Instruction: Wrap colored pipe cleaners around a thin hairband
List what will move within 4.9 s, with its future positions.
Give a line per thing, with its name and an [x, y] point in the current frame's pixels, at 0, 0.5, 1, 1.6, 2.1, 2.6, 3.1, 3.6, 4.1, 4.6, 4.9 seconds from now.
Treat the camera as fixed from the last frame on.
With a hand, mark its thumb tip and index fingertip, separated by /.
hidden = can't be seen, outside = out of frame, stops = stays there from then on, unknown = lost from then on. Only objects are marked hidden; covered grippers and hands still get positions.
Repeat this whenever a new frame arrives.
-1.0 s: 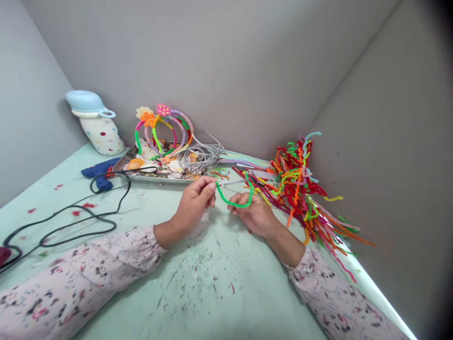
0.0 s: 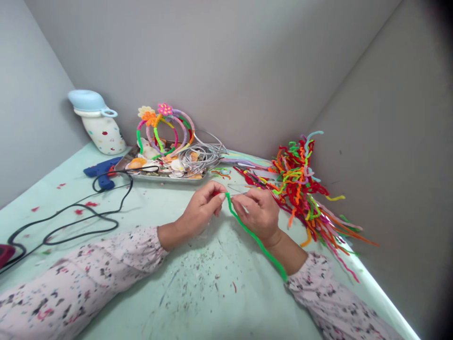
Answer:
green pipe cleaner: [255, 238] [262, 239] [270, 217] [268, 212] [266, 200] [254, 188] [253, 185] [245, 183] stops
thin metal hairband: [239, 190] [236, 190] [232, 189] [229, 186] [228, 185] [226, 180] stops
left hand: [226, 194]/[225, 196] [228, 198]/[228, 200] [228, 199]/[228, 201] [226, 199]/[228, 200] [225, 198]/[228, 200] [226, 200]/[227, 202] stops
right hand: [236, 200]/[234, 199] [234, 203]/[230, 199] [234, 201]/[231, 200] [232, 203]/[230, 198] [234, 202]/[232, 200] [233, 202]/[233, 202] [233, 201]/[233, 204] stops

